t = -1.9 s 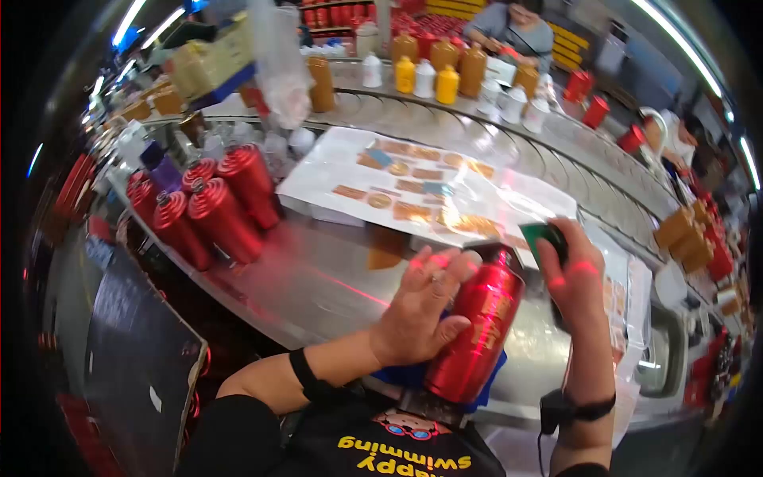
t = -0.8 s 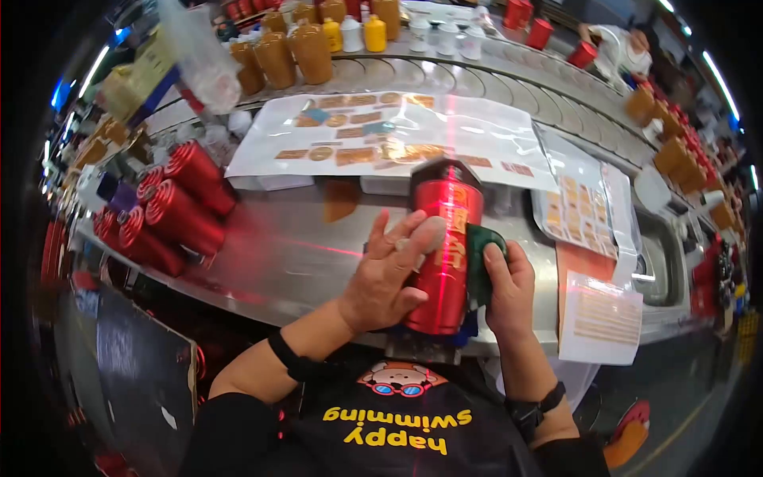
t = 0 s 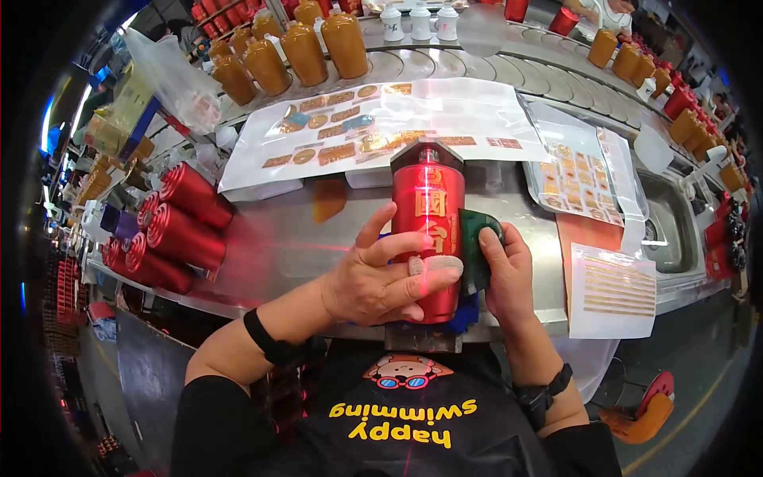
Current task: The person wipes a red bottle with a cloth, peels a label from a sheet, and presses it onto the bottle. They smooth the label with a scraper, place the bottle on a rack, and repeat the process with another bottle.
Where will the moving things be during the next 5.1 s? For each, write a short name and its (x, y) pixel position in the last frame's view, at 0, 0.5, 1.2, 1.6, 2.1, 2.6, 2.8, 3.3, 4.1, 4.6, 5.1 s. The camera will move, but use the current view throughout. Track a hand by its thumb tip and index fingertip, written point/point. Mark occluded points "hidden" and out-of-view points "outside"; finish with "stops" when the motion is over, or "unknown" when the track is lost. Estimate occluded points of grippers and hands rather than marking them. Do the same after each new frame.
green scraper: (476, 244) (483, 247) (435, 186) (488, 196) hidden hidden hidden hidden hidden (546, 144) (540, 206)
gold label strip with round emblem: (367, 91) (367, 91) (367, 91) (367, 91) (367, 91) (362, 89) (363, 88) (363, 83) (393, 97) (423, 122) (465, 152)
left hand: (428, 321)/(448, 274) (440, 221)/(460, 194) (431, 322)/(396, 243) (426, 319)/(388, 243) (423, 314)/(391, 239) (418, 314)/(393, 235) (418, 318)/(393, 238) (371, 291)/(373, 231) (403, 82)/(402, 86) (423, 104)/(424, 103) (466, 133)/(470, 129)
right hand: (487, 228)/(478, 226) (490, 235)/(488, 232) (433, 198)/(439, 176) (479, 204)/(484, 185) (477, 90)/(462, 84) (402, 86)/(411, 83) (402, 81)/(410, 77) (404, 71)/(409, 67) (435, 102)/(431, 91) (507, 141)/(501, 134) (511, 151)/(510, 155)

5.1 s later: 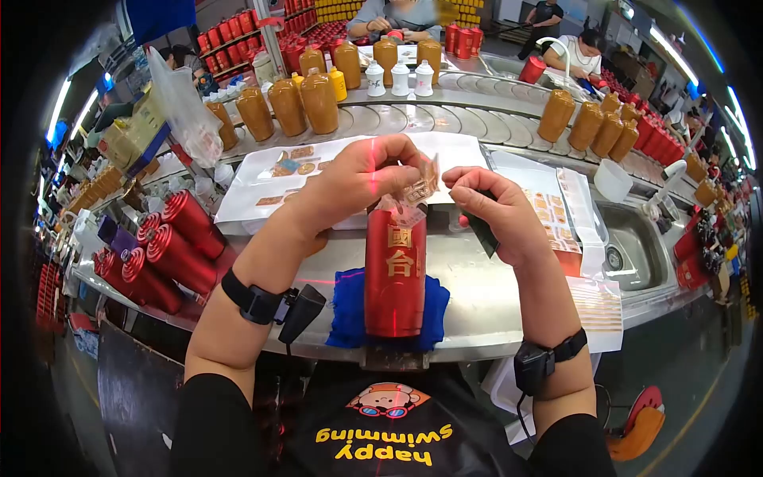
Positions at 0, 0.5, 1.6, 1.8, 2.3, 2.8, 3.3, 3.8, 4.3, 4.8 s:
green scraper: (480, 231) (470, 226) hidden hidden (471, 167) hidden hidden hidden hidden (474, 294)
gold label strip with round emblem: (415, 191) (406, 179) (371, 163) (415, 160) (389, 156) (377, 131) (415, 151) (327, 140) (340, 272) (377, 302)
left hand: (418, 178)/(422, 175) (405, 175)/(410, 172) (360, 162)/(365, 159) (422, 173)/(431, 175) (423, 170)/(431, 170) (392, 153)/(390, 159) (356, 153)/(355, 151) (394, 152)/(418, 122) (392, 245)/(384, 240) (378, 282)/(368, 275)
right hand: (455, 191)/(456, 194) (449, 198)/(431, 184) (618, 252)/(617, 248) (589, 188)/(584, 175) (448, 169)/(446, 171) (442, 128)/(451, 136) (458, 147)/(461, 143) (418, 102)/(430, 91) (480, 233)/(497, 237) (447, 290)/(457, 292)

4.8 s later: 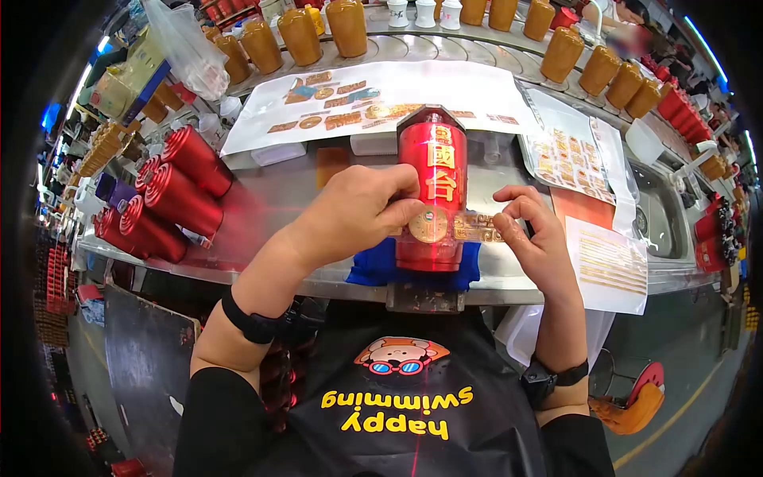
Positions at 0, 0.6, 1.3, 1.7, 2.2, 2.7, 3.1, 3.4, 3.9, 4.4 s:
green scraper: (525, 228) (533, 238) (525, 232) (522, 232) hidden hidden hidden hidden (563, 235) (528, 236)
gold label strip with round emblem: (429, 224) (438, 231) (439, 228) (439, 229) (439, 225) (450, 91) (445, 74) (441, 59) (456, 226) (441, 225)
left hand: (419, 205)/(406, 198) (428, 213)/(408, 211) (425, 212)/(408, 205) (427, 213)/(411, 207) (408, 216)/(395, 212) (391, 68)/(381, 61) (410, 64)/(412, 52) (430, 78)/(435, 76) (419, 221)/(410, 231) (410, 217)/(400, 230)
right hand: (495, 220)/(504, 225) (504, 231)/(514, 237) (498, 226)/(505, 232) (495, 225)/(503, 230) (506, 213)/(516, 217) (489, 87)/(496, 85) (469, 47)/(474, 43) (483, 25)/(502, 25) (535, 231)/(544, 237) (501, 229)/(510, 235)

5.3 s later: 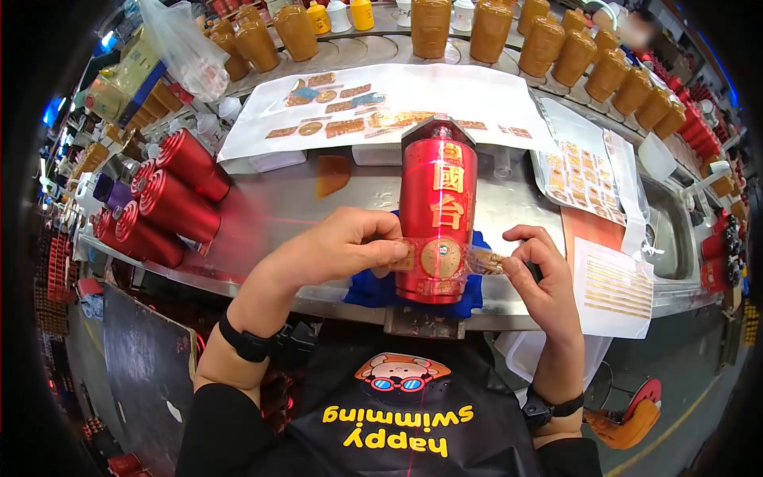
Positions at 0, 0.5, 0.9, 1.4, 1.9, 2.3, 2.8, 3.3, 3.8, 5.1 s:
green scraper: (533, 271) (529, 269) (529, 270) (530, 270) (535, 266) (537, 261) (537, 261) (539, 266) (534, 268) (500, 290)
left hand: (406, 250)/(392, 259) (406, 246)/(392, 253) (443, 292)/(405, 200) (443, 292)/(407, 197) (431, 294)/(404, 196) (428, 297)/(397, 209) (442, 286)/(404, 200) (431, 260)/(396, 195) (440, 254)/(399, 187) (415, 283)/(396, 211)
right hand: (505, 264)/(513, 268) (502, 264)/(510, 267) (499, 264)/(508, 267) (502, 263)/(510, 268) (507, 259)/(518, 266) (506, 269)/(517, 270) (511, 264)/(519, 269) (510, 260)/(519, 267) (507, 262)/(515, 266) (479, 308)/(458, 286)

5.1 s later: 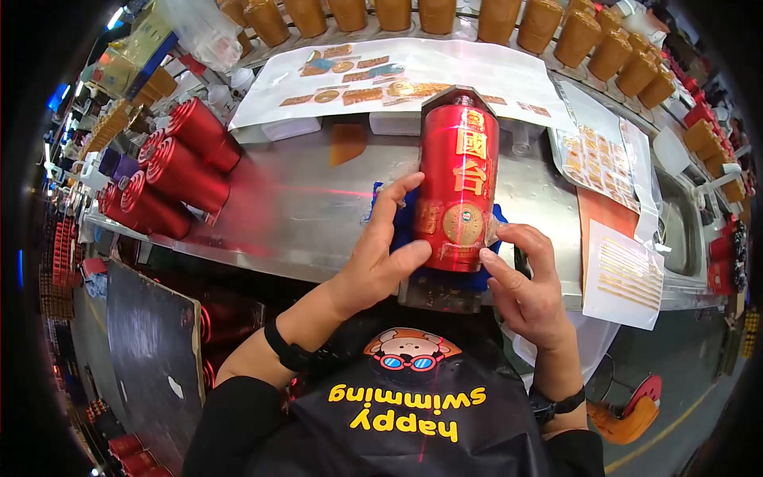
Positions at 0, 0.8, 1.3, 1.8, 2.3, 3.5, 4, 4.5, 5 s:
green scraper: (521, 261) (516, 268) (514, 272) (505, 271) (506, 242) (507, 239) (512, 245) (517, 250) (519, 252)
left hand: (435, 250)/(417, 175) (443, 265)/(414, 176) (450, 278)/(422, 186) (455, 260)/(454, 237) (446, 267)/(443, 252) (420, 272)/(440, 248) (422, 278)/(442, 250) (420, 273)/(429, 240) (436, 277)/(454, 255)
right hand: (497, 281)/(480, 254) (516, 271)/(518, 231) (518, 261)/(516, 237) (513, 261)/(507, 236) (485, 271)/(477, 254) (486, 266)/(487, 256) (474, 281)/(460, 250) (485, 281)/(478, 256) (488, 281)/(485, 255)

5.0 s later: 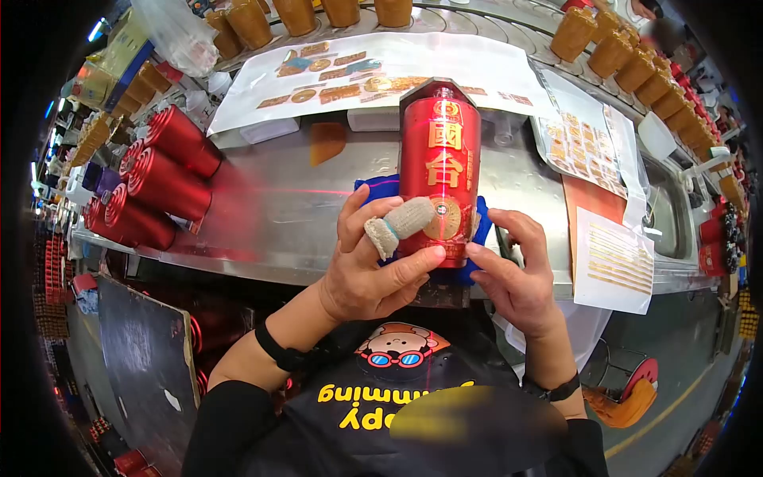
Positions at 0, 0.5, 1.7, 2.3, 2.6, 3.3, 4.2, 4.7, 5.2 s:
green scraper: (505, 244) (505, 266) (497, 263) (499, 272) (506, 258) (488, 231) (487, 288) (489, 287) (472, 302)
left hand: (421, 274)/(438, 251) (434, 276)/(447, 248) (442, 275)/(451, 252) (446, 265)/(463, 255) (440, 248)/(437, 198) (421, 246)/(411, 192) (438, 248)/(441, 217) (427, 261)/(436, 239) (423, 256)/(431, 241)
right hand: (476, 276)/(470, 249) (511, 254)/(504, 225) (499, 254)/(491, 234) (501, 260)/(494, 239) (511, 252)/(506, 225) (454, 245)/(484, 181) (493, 270)/(482, 250) (496, 268)/(485, 250) (475, 286)/(474, 270)

